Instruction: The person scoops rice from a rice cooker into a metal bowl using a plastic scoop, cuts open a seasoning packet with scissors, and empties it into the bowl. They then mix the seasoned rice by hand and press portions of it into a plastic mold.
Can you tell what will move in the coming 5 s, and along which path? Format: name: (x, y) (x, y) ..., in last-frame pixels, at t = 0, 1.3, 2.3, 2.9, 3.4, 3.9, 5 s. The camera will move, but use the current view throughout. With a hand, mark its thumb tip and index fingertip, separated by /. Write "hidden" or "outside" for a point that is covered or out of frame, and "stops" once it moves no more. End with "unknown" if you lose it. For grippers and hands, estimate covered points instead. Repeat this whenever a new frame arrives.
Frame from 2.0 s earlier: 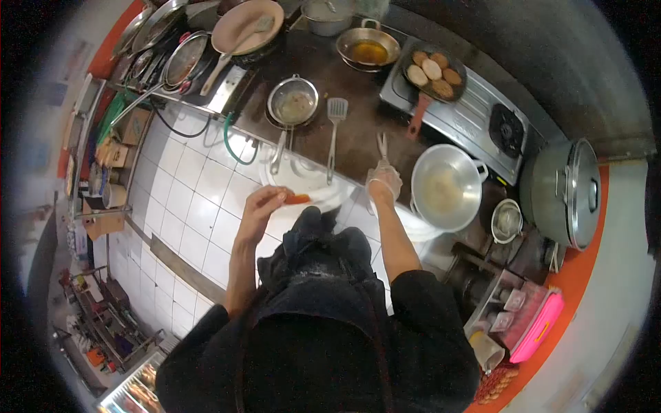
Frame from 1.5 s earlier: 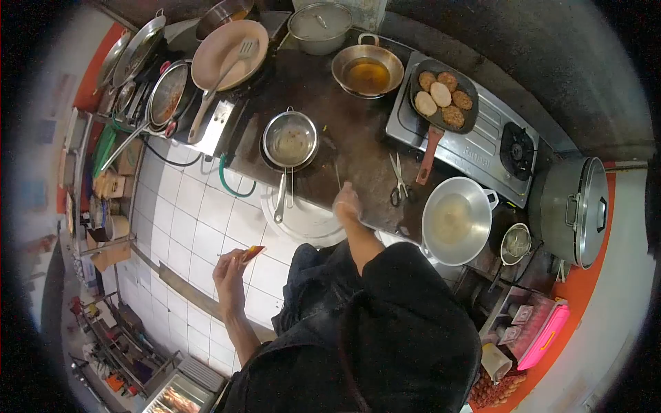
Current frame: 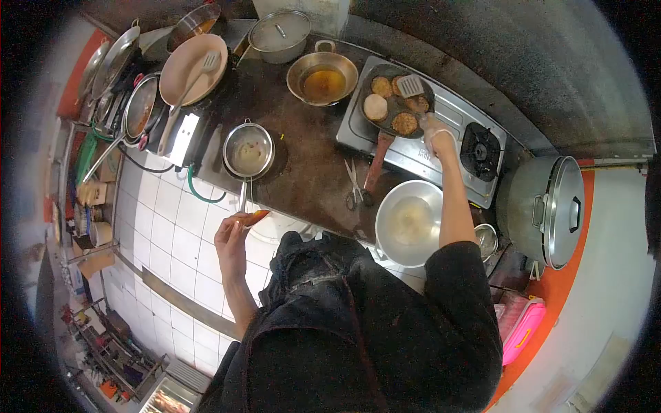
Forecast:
orange seasoning packet: (255, 217) (249, 224) (248, 222) (243, 226) (247, 224) stops
slotted metal spatula: (414, 96) (417, 103) (420, 104) (410, 111) (389, 105) (393, 110) (419, 110)
round fried patty: (381, 87) (381, 87) (381, 87) (381, 87) (370, 76) (375, 90) (375, 90)
left hand: (236, 219)/(244, 218) (228, 229)/(237, 228) stops
right hand: (423, 128)/(423, 124) (411, 128)/(412, 129) (421, 135)/(424, 123) (412, 133)/(414, 128) (401, 128)/(405, 132) (394, 133)/(398, 130) (417, 132)/(419, 126)

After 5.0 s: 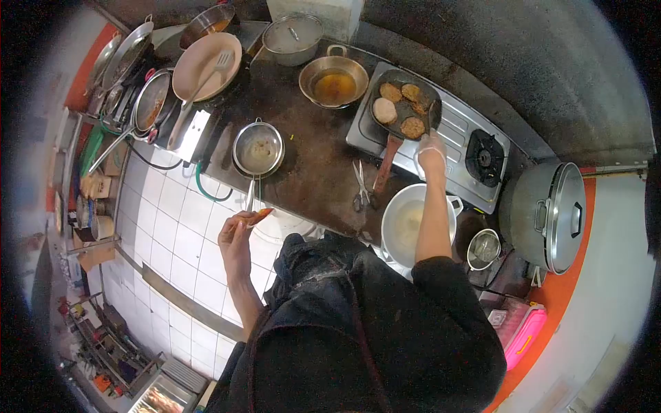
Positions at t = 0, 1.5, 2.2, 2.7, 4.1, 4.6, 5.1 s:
slotted metal spatula: (430, 112) (423, 108) (410, 114) (418, 105) (433, 137) (418, 143) (431, 116)
round fried patty: (412, 127) (412, 127) (412, 127) (412, 127) (412, 127) (406, 123) (406, 108)
right hand: (425, 135)/(427, 130) (422, 129)/(425, 127) (418, 140)/(423, 144) (424, 138)/(424, 141) (448, 166)/(449, 163) (440, 168)/(433, 168) (436, 152)/(438, 149)

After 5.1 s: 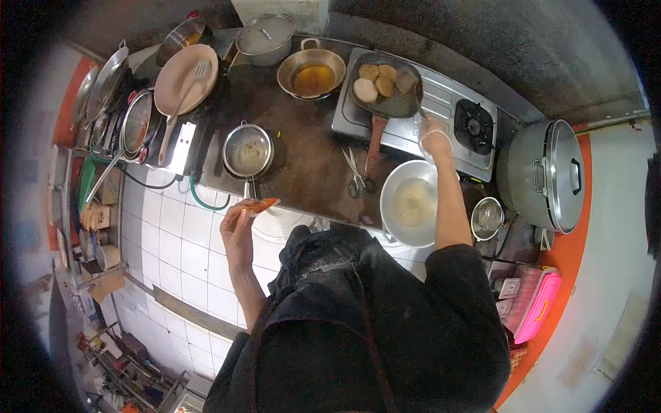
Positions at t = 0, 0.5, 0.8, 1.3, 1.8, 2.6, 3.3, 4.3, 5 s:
orange seasoning packet: (264, 204) (256, 208) (258, 207) (260, 201) (258, 201) (253, 205) (256, 204) (253, 205) (252, 208)
slotted metal spatula: (411, 91) (408, 97) (400, 98) (428, 97) (418, 100) (416, 111) (398, 98) (396, 106) (406, 93)
round fried patty: (384, 86) (388, 96) (395, 108) (391, 102) (391, 102) (391, 102) (374, 99) (398, 104) (398, 104)
right hand: (421, 125)/(423, 122) (424, 122)/(423, 120) (423, 122)/(421, 118) (431, 126)/(432, 126) (426, 129)/(426, 130) (435, 142)/(433, 135) (417, 132)/(416, 126) (413, 133)/(414, 131) (419, 132)/(417, 128)

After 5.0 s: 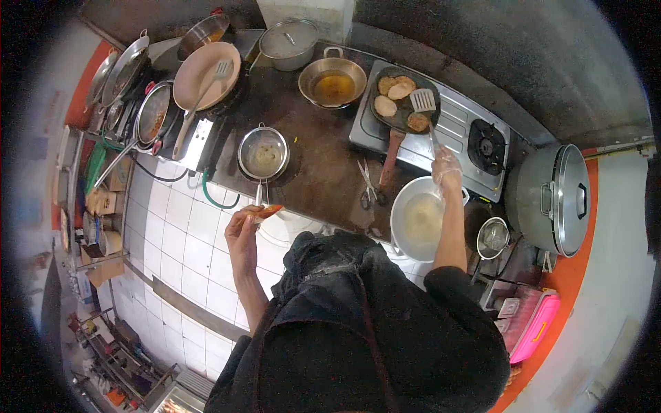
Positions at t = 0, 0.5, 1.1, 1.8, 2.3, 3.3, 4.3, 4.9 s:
slotted metal spatula: (426, 110) (410, 118) (409, 118) (414, 110) (422, 113) (416, 95) (425, 108) (407, 97)
pale round patty: (399, 91) (399, 92) (400, 93) (401, 104) stops
right hand: (435, 150)/(434, 146) (422, 142)/(424, 145) (426, 151)/(422, 148) (437, 159)/(433, 139) (442, 158)/(439, 142) (428, 128)/(429, 117) (443, 144)/(440, 134) (417, 120)/(416, 112)

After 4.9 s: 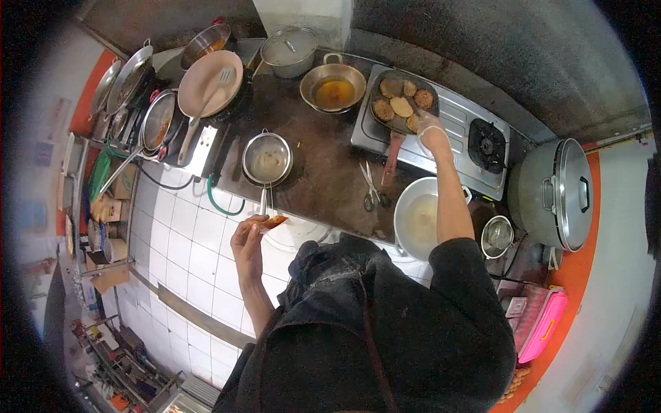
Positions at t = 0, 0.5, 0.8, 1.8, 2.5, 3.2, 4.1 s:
orange seasoning packet: (274, 222) (269, 223) (269, 224) (271, 230) (239, 267) (262, 293) (242, 297)
slotted metal spatula: (405, 98) (420, 94) (406, 97) (418, 131) (413, 138) (410, 121) (383, 127)
left hand: (257, 225)/(261, 224) (250, 228)/(259, 227) (248, 227)/(256, 227) (254, 232)/(261, 230) (226, 271)/(231, 271) (252, 301)/(254, 296) (231, 301)/(233, 297)
right hand: (415, 120)/(415, 113) (431, 122)/(432, 112) (422, 123)/(421, 114) (438, 154)/(436, 146) (435, 172)/(435, 164) (429, 145)/(430, 135) (407, 240)/(406, 239)

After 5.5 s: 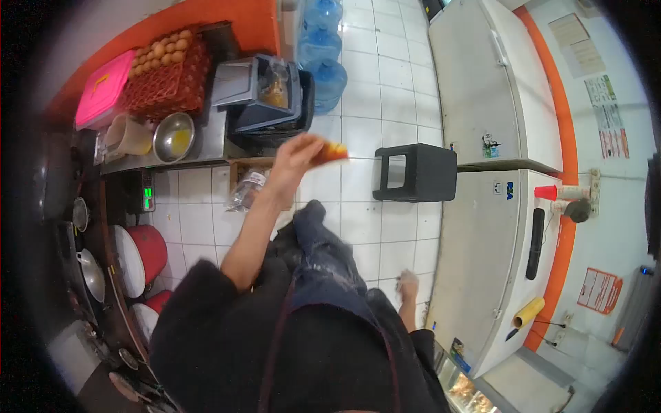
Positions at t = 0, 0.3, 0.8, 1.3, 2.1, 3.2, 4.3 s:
orange seasoning packet: (330, 154) (398, 36) outside outside outside outside outside
left hand: (317, 142)/(321, 138) (390, 27)/(392, 29) outside outside outside outside outside
right hand: (400, 271)/(400, 273) (411, 233)/(411, 238) (454, 28)/(453, 31) outside outside outside outside

